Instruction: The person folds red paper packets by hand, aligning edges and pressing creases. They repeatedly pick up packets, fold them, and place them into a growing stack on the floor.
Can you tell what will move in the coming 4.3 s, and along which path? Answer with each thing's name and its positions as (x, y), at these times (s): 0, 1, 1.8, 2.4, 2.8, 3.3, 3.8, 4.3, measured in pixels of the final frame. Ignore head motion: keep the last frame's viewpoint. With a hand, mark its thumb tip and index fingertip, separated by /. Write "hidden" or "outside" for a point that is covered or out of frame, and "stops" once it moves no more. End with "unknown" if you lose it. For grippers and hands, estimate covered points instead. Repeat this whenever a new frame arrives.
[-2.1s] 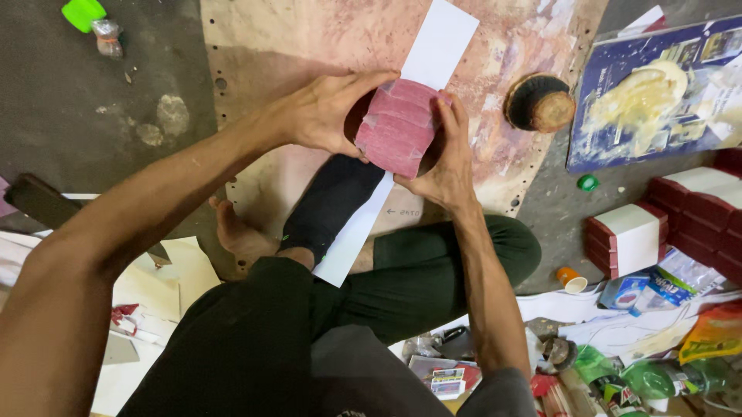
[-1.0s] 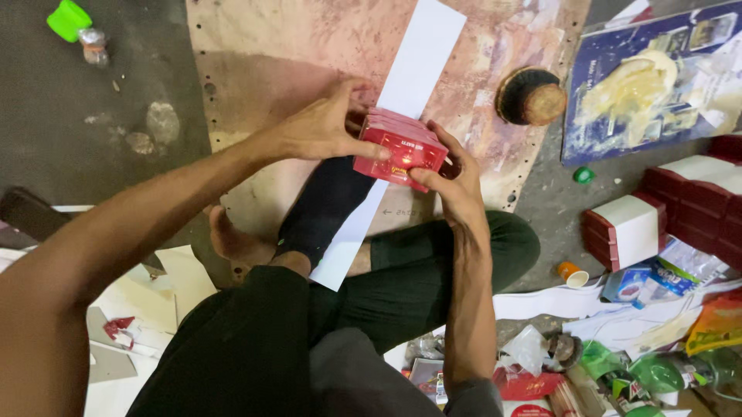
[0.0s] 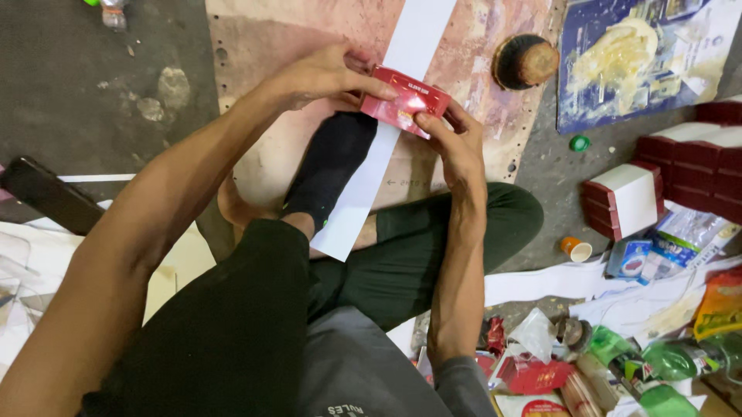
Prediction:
stack of red paper packets: (405, 102) (409, 103) (425, 101) (420, 96) (413, 102) (417, 99) (416, 105) (416, 94)
white paper strip: (385, 137) (385, 137) (365, 167) (363, 161) (369, 153) (372, 142) (385, 144) (371, 145)
left hand: (386, 99)/(377, 68) (390, 121)/(418, 76) (409, 97)/(408, 85) (385, 109)/(413, 68) (386, 111)/(401, 77) (390, 111)/(407, 84) (391, 117)/(405, 95) (391, 114)/(405, 92)
right hand: (423, 119)/(430, 93) (411, 122)/(437, 81) (429, 44)/outside (405, 110)/(414, 90) (405, 107)/(432, 78) (405, 108)/(493, 83) (535, 108)/(589, 104) (333, 263)/(344, 224)

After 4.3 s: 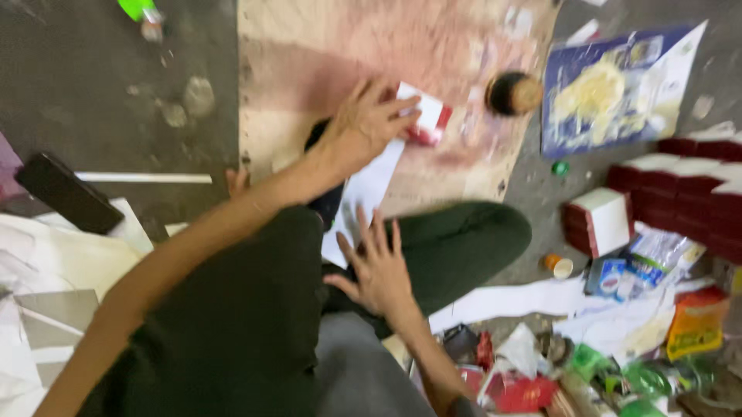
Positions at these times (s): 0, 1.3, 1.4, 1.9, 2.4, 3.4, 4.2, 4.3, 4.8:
stack of red paper packets: (422, 119) (435, 108) (436, 110) (419, 112) (421, 111) (383, 83) (376, 80) (377, 82) (383, 88)
white paper strip: (380, 162) (433, 135) (429, 132) (418, 143) (416, 103) (376, 78) (373, 75) (369, 80) (387, 86)
left hand: (399, 136)/(413, 117) (397, 116)/(413, 107) (397, 116)/(412, 107) (399, 120)/(408, 111) (411, 114)/(403, 74) (364, 117)/(377, 36) (365, 121)/(372, 32) (368, 115)/(374, 33) (358, 117)/(382, 47)
right hand: (337, 272)/(348, 235) (444, 116)/(436, 82) (449, 108)/(433, 81) (440, 120)/(429, 89) (413, 149)/(433, 126) (388, 149)/(440, 103) (383, 27)/outside (373, 18)/outside (404, 49)/(449, 19)

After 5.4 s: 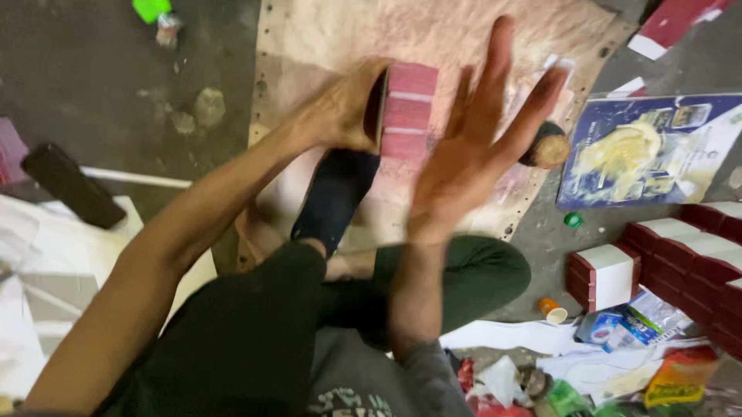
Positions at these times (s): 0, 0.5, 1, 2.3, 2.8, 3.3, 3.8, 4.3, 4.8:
stack of red paper packets: (405, 111) (403, 96) (419, 96) (395, 78) (412, 83) (409, 84) (411, 87) (407, 80) (523, 195)
white paper strip: (381, 111) hidden hidden (389, 76) (403, 65) (417, 53) (408, 95) (407, 80) (526, 198)
left hand: (391, 148)/(401, 60) (386, 143)/(393, 55) (384, 146)/(401, 57) (376, 129)/(371, 37) (396, 100)/(368, 48) (399, 96)/(376, 60) (377, 110)/(359, 80) (380, 95)/(364, 78) (464, 179)/(463, 154)
right hand: (435, 137)/(517, 62) (376, 94)/(478, 62) (383, 60)/(479, 30) (370, 143)/(418, 125) (425, 113)/(440, 97) (411, 112)/(433, 96) (410, 126)/(432, 116) (412, 111)/(425, 103) (494, 221)/(501, 211)

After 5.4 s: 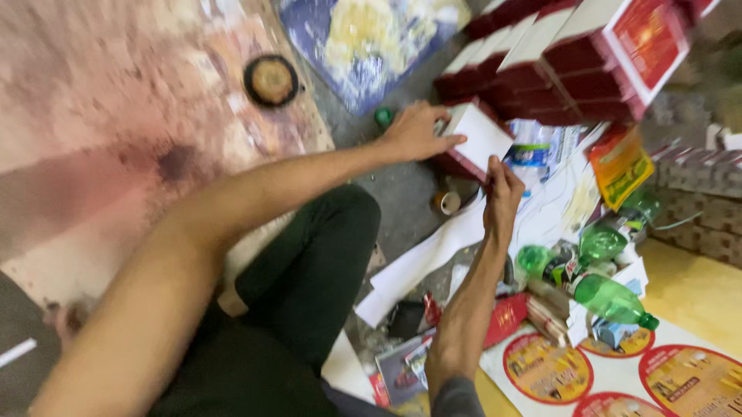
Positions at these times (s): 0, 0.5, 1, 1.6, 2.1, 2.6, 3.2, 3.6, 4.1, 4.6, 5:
stack of red paper packets: (475, 141) (471, 135) (435, 141) stops
white paper strip: (479, 139) (476, 131) (444, 127) stops
red paper packet with white flap: hidden hidden hidden hidden hidden hidden outside outside hidden outside (25, 194)
left hand: (465, 140)/(449, 117) (456, 145)/(437, 111) outside (54, 135)/(42, 110) (62, 141)/(49, 119) outside outside outside outside outside (22, 210)/outside
right hand: (494, 161)/(487, 175) (497, 148)/(499, 148) (186, 184)/(208, 126) outside outside outside outside outside outside outside (62, 194)/(41, 160)

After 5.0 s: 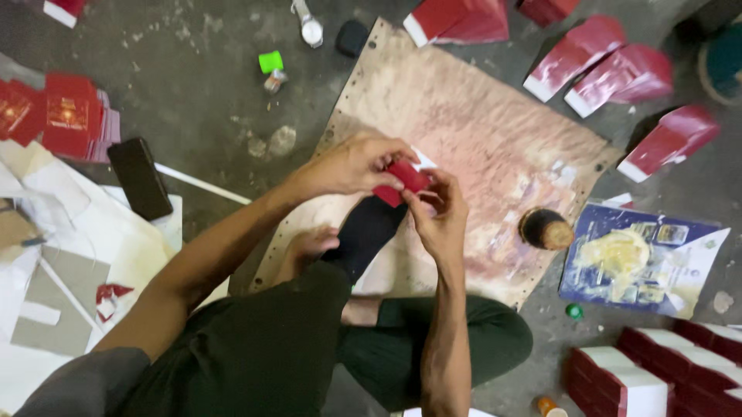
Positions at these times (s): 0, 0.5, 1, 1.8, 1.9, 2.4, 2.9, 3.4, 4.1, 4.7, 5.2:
red paper packet with white flap: (403, 180) (406, 184) (405, 169) (417, 181) (416, 179) (428, 162) (428, 173) (448, 159) (413, 195) (406, 204) (384, 221)
left hand: (398, 187)/(413, 161) (397, 188)/(399, 173) (405, 195)/(411, 137) (398, 191)/(421, 154) (401, 194)/(422, 155) (410, 194)/(404, 163) (414, 187)/(413, 153) (295, 57)/(339, 73) (415, 201)/(434, 171) (398, 200)/(418, 182) (382, 208)/(387, 200)
right hand: (408, 192)/(426, 172) (401, 190)/(406, 177) (416, 184)/(416, 171) (411, 188)/(411, 181) (407, 189)/(409, 181) (421, 178)/(441, 164) (414, 184)/(432, 172) (488, 175)/(454, 165) (461, 181)/(430, 169) (479, 187)/(428, 202) (440, 190)/(410, 211)

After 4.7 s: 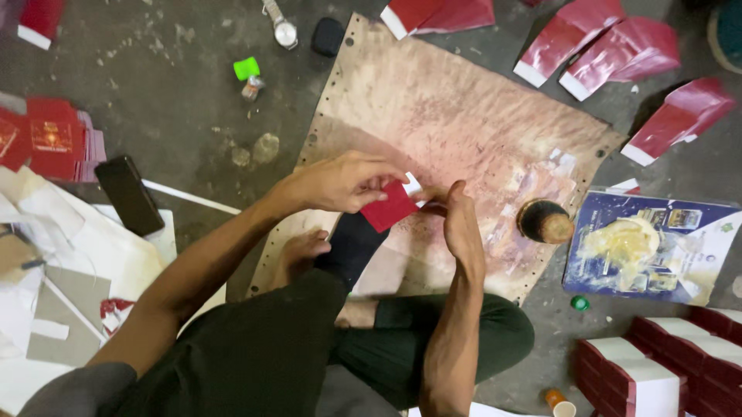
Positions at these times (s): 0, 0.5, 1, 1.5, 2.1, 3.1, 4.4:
red paper packet with white flap: (392, 203) (372, 221) (373, 236) (384, 228) (380, 221) (379, 216) (399, 200)
left hand: (381, 200)/(401, 180) (368, 208)/(374, 200) (373, 221)/(378, 216) (376, 223)/(379, 212) (391, 163)/(375, 200) (387, 156)/(376, 202) (388, 114)/(386, 136)
right hand: (465, 181)/(417, 198) (426, 186)/(399, 208) (418, 178)/(393, 205) (418, 174)/(395, 208) (437, 173)/(404, 202) (426, 161)/(399, 196) (423, 166)/(421, 188)

